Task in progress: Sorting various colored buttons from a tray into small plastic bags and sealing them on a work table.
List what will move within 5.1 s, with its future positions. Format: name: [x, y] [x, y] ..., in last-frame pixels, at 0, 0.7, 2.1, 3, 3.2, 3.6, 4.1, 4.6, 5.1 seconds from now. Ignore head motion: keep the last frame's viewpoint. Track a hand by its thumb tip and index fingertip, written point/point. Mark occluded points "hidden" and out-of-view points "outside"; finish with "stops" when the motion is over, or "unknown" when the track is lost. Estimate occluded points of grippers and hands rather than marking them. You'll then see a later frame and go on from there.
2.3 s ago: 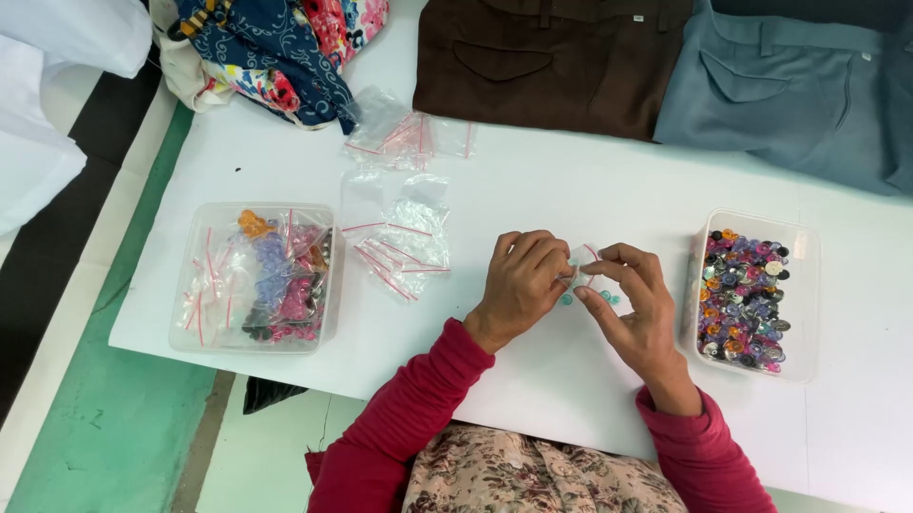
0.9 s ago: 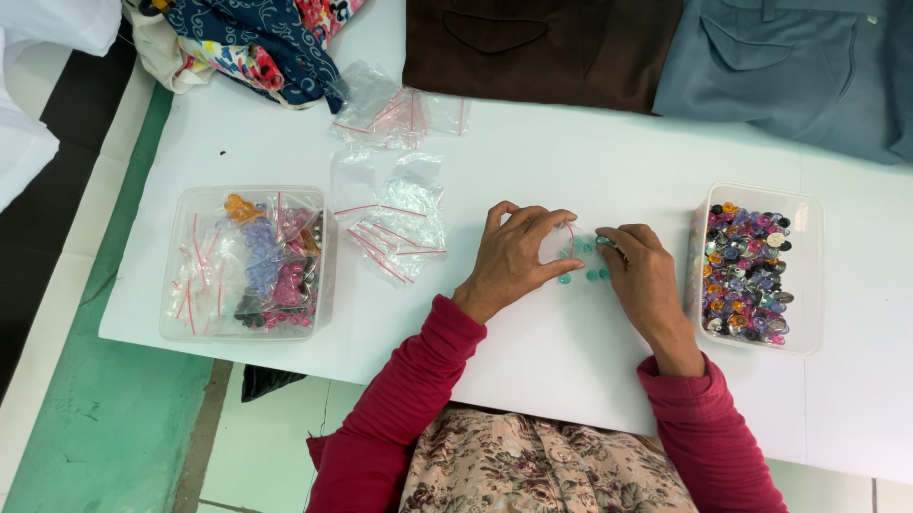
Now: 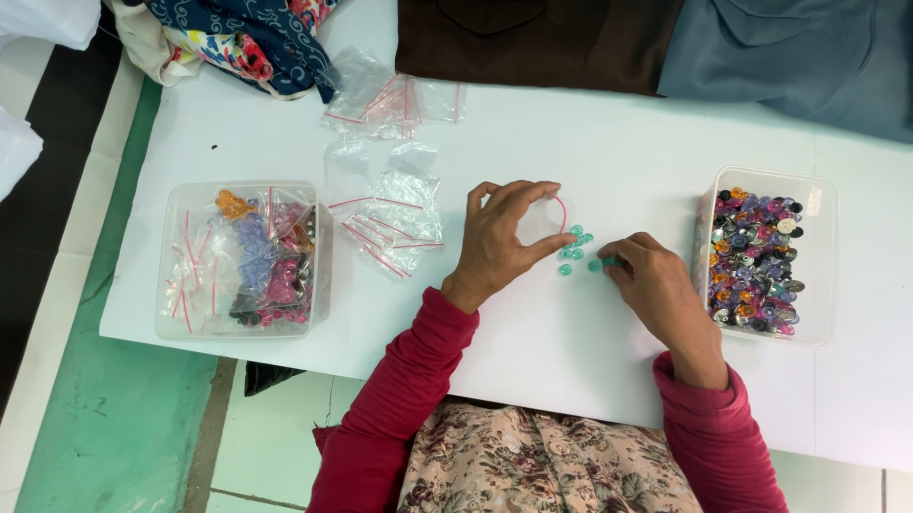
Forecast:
small clear zip bag with red seal: [542, 221] [543, 217] [539, 220] [535, 214] [550, 237] [549, 225] [545, 226] [559, 239] [553, 250]
teal buttons: [576, 249] [576, 249] [566, 258] [574, 261] [588, 249] [523, 238] [530, 242] [536, 247] [538, 272]
left hand: [575, 239]/[557, 184] [576, 240]/[556, 184] [562, 235]/[554, 186] [566, 233]/[547, 178] [572, 253]/[569, 209] [577, 248]/[567, 194] [572, 242]/[563, 193] [585, 259]/[587, 210] [551, 218]/[588, 201]
right hand: [614, 269]/[606, 254] [610, 234]/[594, 219] [575, 238]/[569, 230] [588, 262]/[579, 247] [598, 253]/[591, 238] [602, 234]/[599, 217] [575, 258]/[569, 248] [609, 233]/[605, 218] [571, 250]/[586, 205]

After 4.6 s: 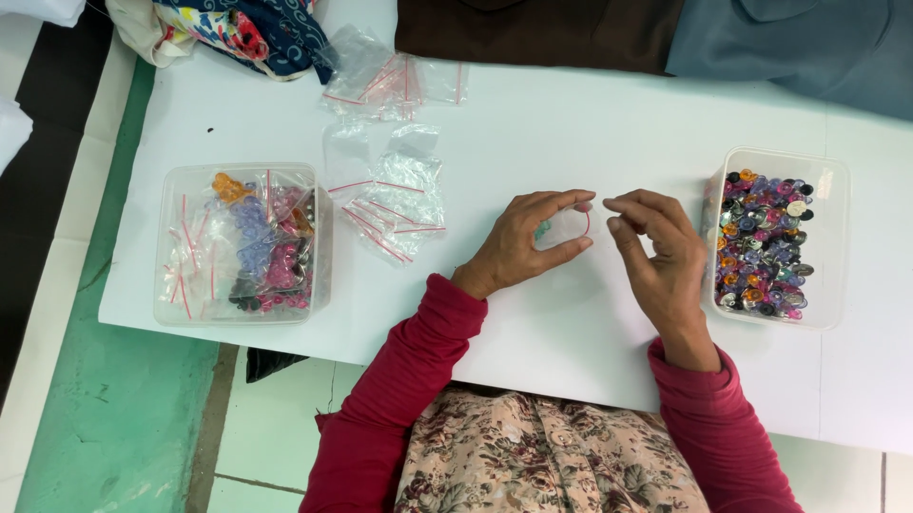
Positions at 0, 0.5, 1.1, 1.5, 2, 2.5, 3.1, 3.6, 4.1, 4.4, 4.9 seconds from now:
small clear zip bag with red seal: [564, 225] [558, 237] [593, 216] [601, 213] [605, 210] [593, 205] [604, 221] [608, 219] [587, 225] [589, 221] [582, 234]
teal buttons: [542, 229] [545, 256] [581, 233] [584, 232] [588, 231] [587, 234] [592, 238] [603, 246] [576, 247] [588, 238] [582, 232]
left hand: [590, 245]/[592, 195] [556, 202]/[593, 185] [590, 243]/[591, 194] [591, 245]/[587, 189] [597, 237]/[590, 215] [592, 218]/[586, 226] [595, 223]/[593, 224] [599, 229]/[601, 227] [589, 220]/[590, 214] [592, 223]/[590, 220] [603, 240]/[603, 216]
right hand: [615, 219]/[611, 203] [576, 236]/[591, 190] [603, 212]/[599, 209] [603, 218]/[604, 222] [603, 219]/[603, 227] [599, 219]/[596, 218] [598, 221]/[600, 220] [623, 209]/[624, 205] [581, 240]/[587, 240] [612, 219]/[615, 214] [606, 229]/[605, 222]

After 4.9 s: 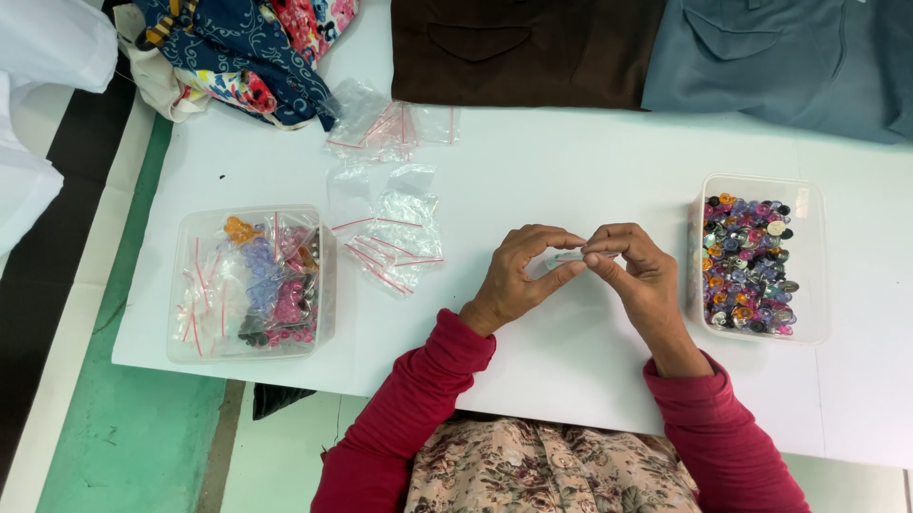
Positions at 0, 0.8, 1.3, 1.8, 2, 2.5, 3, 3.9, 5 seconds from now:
small clear zip bag with red seal: [566, 261] [580, 260] [564, 252] [461, 257] [353, 253] [278, 262] [271, 250] stops
teal buttons: [565, 259] [554, 272] [548, 279] [478, 265] [377, 251] [296, 255] [285, 250] stops
left hand: [582, 266]/[580, 243] [569, 257]/[568, 255] [542, 234]/[539, 233] [392, 291]/[386, 295] [278, 316]/[271, 326] [231, 323]/[195, 325] [530, 264]/[531, 241] [718, 224]/[735, 216] [729, 285]/[732, 278]
right hand: [586, 256]/[584, 249] [580, 266]/[586, 246] [542, 278]/[546, 276] [461, 281]/[456, 238] [348, 282]/[335, 233] [287, 265]/[261, 231] [583, 295]/[573, 263] [770, 253]/[769, 230] [782, 293]/[783, 278]

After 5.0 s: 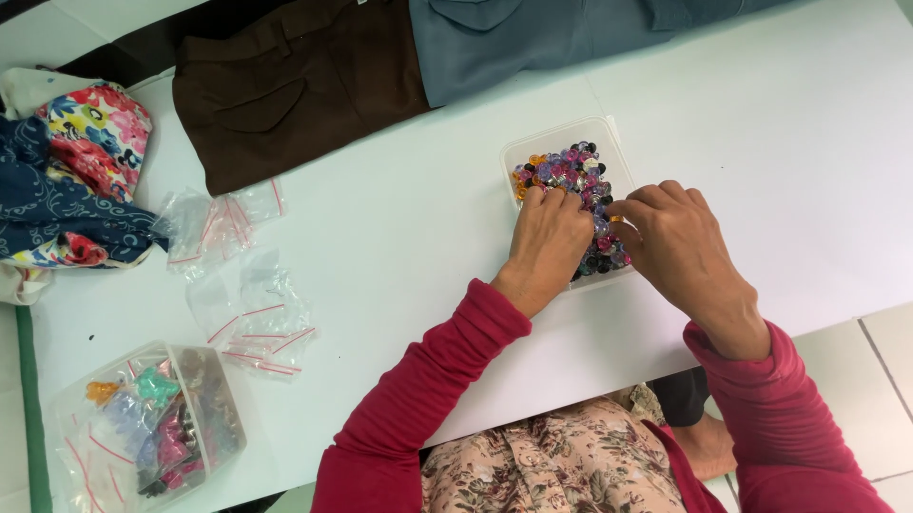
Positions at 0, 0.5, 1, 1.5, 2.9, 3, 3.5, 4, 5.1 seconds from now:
orange buttons: [615, 218] [484, 277] [453, 282] [421, 287] stops
left hand: [580, 236]/[576, 230] [470, 278]/[458, 271] [478, 254]/[472, 244] [551, 223]/[548, 224] [516, 212]/[518, 205] [528, 197]/[524, 198] [534, 206]/[534, 209] [438, 266]/[434, 262] [529, 197]/[532, 190]
right hand: [620, 227]/[615, 213] [494, 276]/[484, 268] [521, 241]/[514, 232] [585, 235]/[578, 225] [559, 201]/[549, 191] [568, 195]/[560, 185] [578, 217]/[574, 212] [469, 262]/[464, 260] [555, 199]/[561, 204]

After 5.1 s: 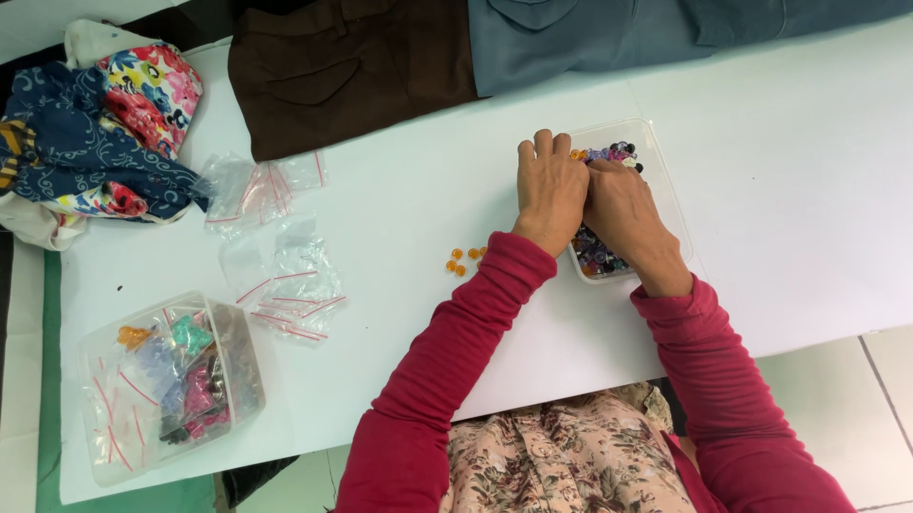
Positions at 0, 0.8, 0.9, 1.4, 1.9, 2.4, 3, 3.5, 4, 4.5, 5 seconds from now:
left hand: [562, 194]/[566, 187] [463, 248]/[452, 241] [456, 258]/[448, 251] [561, 176]/[559, 178] [560, 174]/[561, 176] [513, 203]/[505, 197] [490, 237]/[486, 232] [575, 230]/[577, 233] [577, 231]/[579, 227] [576, 232]/[575, 224] [455, 262]/[455, 251]
right hand: [587, 198]/[592, 204] [479, 238]/[465, 225] [475, 254]/[463, 241] [587, 184]/[582, 175] [584, 192]/[587, 187] [539, 206]/[537, 193] [522, 233]/[519, 221] [618, 223]/[600, 212] [618, 233]/[611, 215] [607, 253]/[601, 248] [484, 250]/[477, 245]

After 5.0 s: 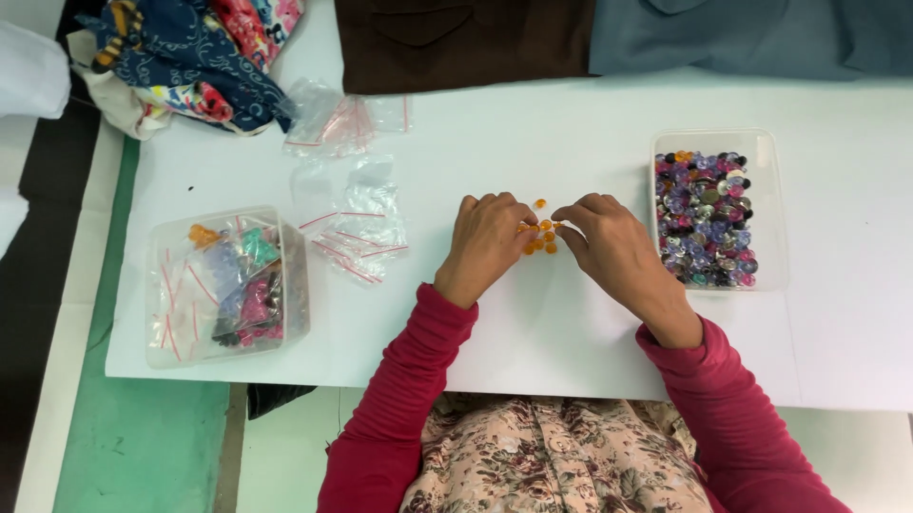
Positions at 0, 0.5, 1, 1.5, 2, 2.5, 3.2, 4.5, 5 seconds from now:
small clear zip bag with red seal: [368, 239] [368, 239] [374, 238] [414, 257] [507, 210] [517, 207] [517, 221] [513, 218] [497, 209]
left hand: [530, 235]/[531, 225] [450, 220]/[450, 211] [355, 260]/[356, 253] [398, 273]/[379, 247] [495, 221]/[485, 220] [511, 212]/[498, 226] [537, 234]/[515, 182] [531, 240]/[509, 183] [517, 230]/[489, 176]
right hand: [564, 230]/[557, 223] [479, 220]/[471, 209] [377, 223]/[375, 214] [431, 261]/[428, 254] [518, 226]/[512, 210] [515, 221]/[522, 212] [518, 223]/[523, 221] [534, 203]/[523, 190] [551, 240]/[542, 229]

